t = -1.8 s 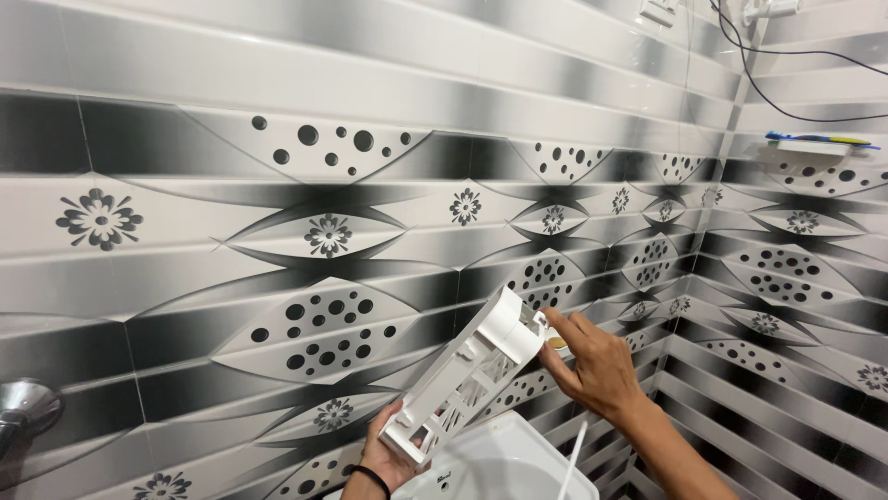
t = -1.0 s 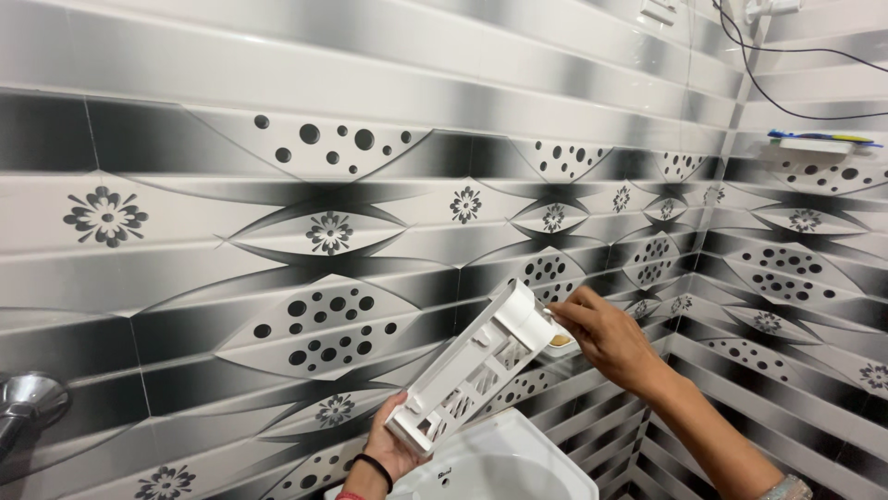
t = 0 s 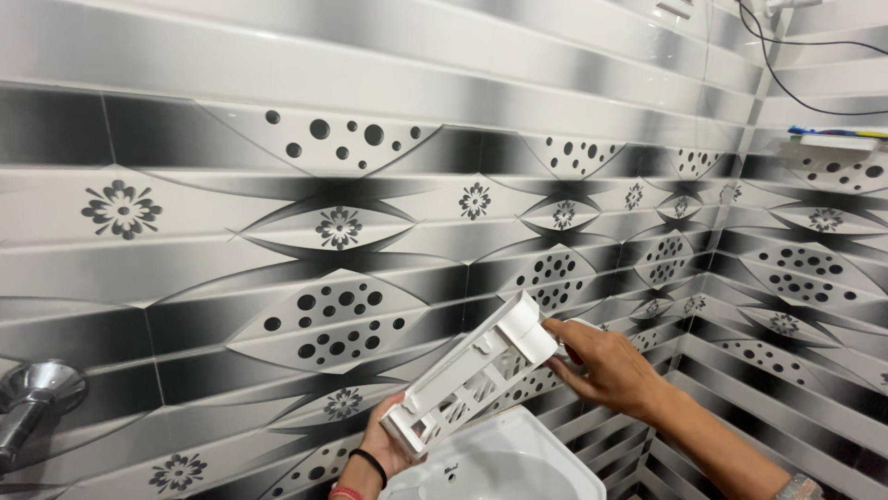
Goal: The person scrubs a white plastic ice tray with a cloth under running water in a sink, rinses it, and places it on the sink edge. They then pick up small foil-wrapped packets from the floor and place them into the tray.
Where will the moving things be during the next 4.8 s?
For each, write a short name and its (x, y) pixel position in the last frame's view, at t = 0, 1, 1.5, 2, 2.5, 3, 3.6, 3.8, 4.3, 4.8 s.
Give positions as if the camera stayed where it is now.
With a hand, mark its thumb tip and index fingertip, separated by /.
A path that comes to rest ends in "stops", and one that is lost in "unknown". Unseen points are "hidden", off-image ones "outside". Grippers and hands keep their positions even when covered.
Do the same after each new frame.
white plastic slotted tray with rail: (469, 376) (477, 493) (467, 498) (465, 484) (486, 390) (526, 343) (514, 301) (507, 302) (519, 287) (516, 302)
left hand: (398, 391)/(422, 399) (489, 422)/(475, 423) (466, 426)/(447, 434) (459, 399)/(448, 415) (468, 306)/(457, 323) (554, 275)/(553, 281) (504, 353)/(483, 323) (478, 346)/(474, 328) (474, 321)/(406, 270) (451, 302)/(439, 300)
right hand: (554, 359)/(542, 320) (501, 450)/(491, 432) (484, 437)/(474, 427) (496, 463)/(502, 448) (512, 406)/(512, 406) (494, 398)/(510, 391) (503, 339)/(497, 341) (500, 333)/(495, 344) (508, 318)/(504, 326) (504, 333)/(498, 336)

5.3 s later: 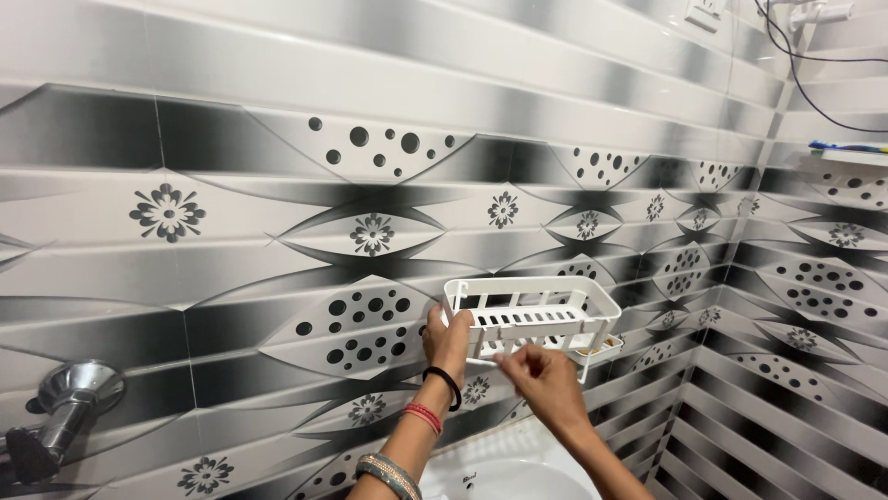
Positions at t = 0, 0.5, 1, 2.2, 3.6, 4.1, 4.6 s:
white plastic slotted tray with rail: (530, 317) (575, 345) (512, 380) (525, 353) (568, 375) (563, 375) (542, 366)
left hand: (468, 316)/(448, 304) (495, 308)/(482, 321) (484, 333)/(484, 325) (481, 326)/(478, 334) (479, 364)/(484, 355) (480, 371)/(492, 348) (479, 344)/(479, 363)
right hand: (497, 356)/(507, 377) (489, 343)/(499, 306) (517, 333)/(517, 326) (522, 318)/(528, 311) (512, 324)/(527, 324) (518, 320)/(533, 322) (506, 335)/(524, 329)

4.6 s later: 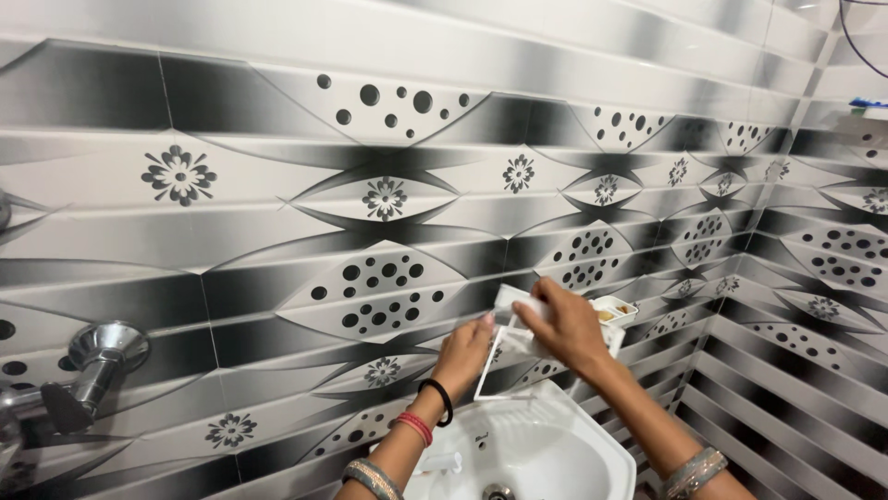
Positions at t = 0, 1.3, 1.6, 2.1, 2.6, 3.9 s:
white plastic slotted tray with rail: (555, 337) (528, 396) (532, 389) (543, 362) (537, 394) (526, 418)
left hand: (490, 316)/(489, 334) (459, 352)/(457, 352) (464, 355)/(457, 360) (482, 355)/(477, 375) (476, 375)/(471, 420) (505, 434)/(483, 462)
right hand: (518, 307)/(536, 300) (589, 406)/(598, 402) (610, 394)/(606, 374) (618, 372)/(614, 369) (612, 374)/(607, 383) (582, 390)/(579, 396)

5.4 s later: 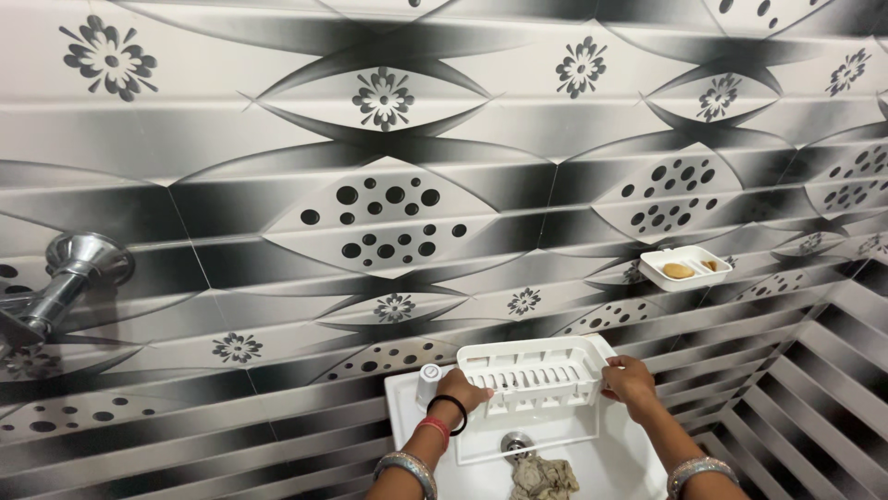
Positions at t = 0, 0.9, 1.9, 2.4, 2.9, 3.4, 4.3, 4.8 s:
white plastic slotted tray with rail: (533, 375) (538, 381) (501, 407) stops
left hand: (494, 394)/(470, 383) (494, 370)/(472, 358) (315, 419)/(326, 406) outside unknown
right hand: (605, 372)/(606, 365) (603, 352)/(615, 347) (337, 406)/(346, 402) outside unknown

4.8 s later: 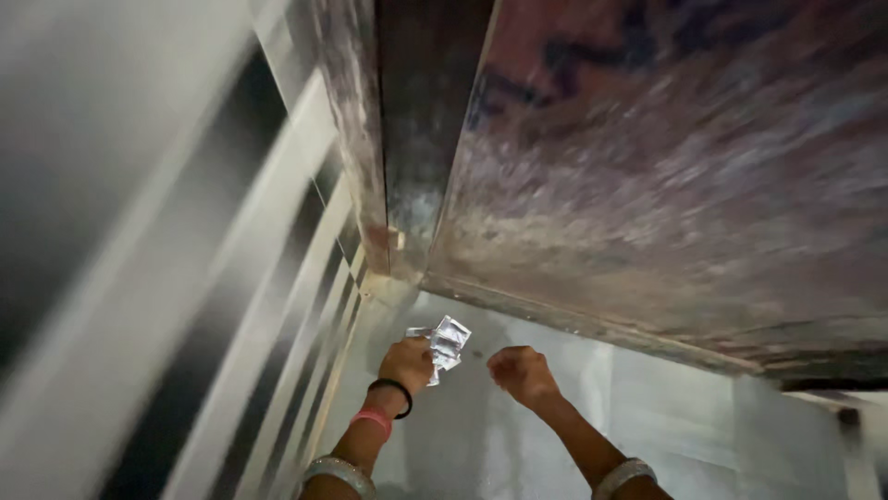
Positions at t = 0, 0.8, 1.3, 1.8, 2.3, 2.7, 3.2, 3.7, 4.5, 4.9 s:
small silver foil packet: (448, 340) (467, 312) (468, 314) (606, 378) outside hidden hidden hidden hidden hidden
left hand: (428, 353)/(427, 352) (441, 324)/(444, 318) (443, 315)/(449, 304) (565, 367)/(585, 353) outside unknown
right hand: (500, 371)/(496, 373) (473, 331)/(482, 333) (492, 326)/(491, 323) (625, 395)/(628, 392) outside unknown

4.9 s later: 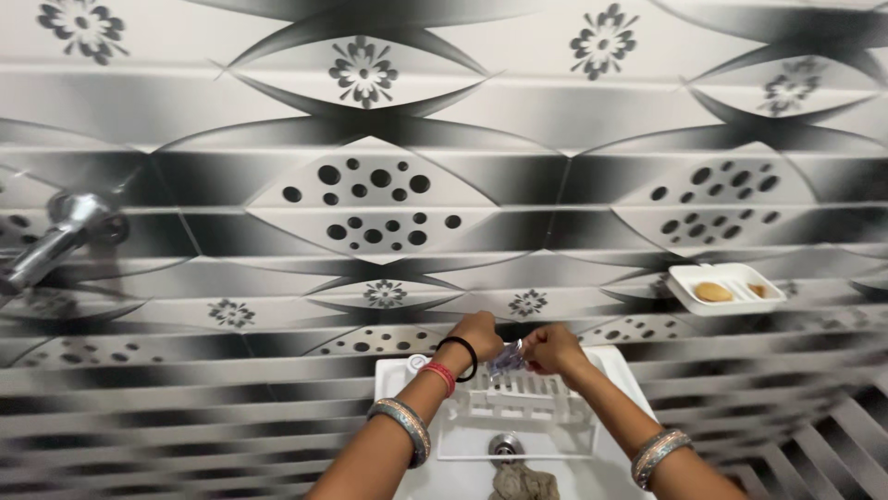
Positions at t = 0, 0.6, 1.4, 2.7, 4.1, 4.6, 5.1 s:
small silver foil packet: (508, 360) (476, 383) (476, 410) hidden hidden hidden hidden
left hand: (492, 343)/(487, 334) (470, 345)/(468, 339) (374, 336)/(374, 332) unknown
right hand: (526, 354)/(524, 354) (496, 373)/(496, 374) (398, 328)/(400, 330) outside unknown

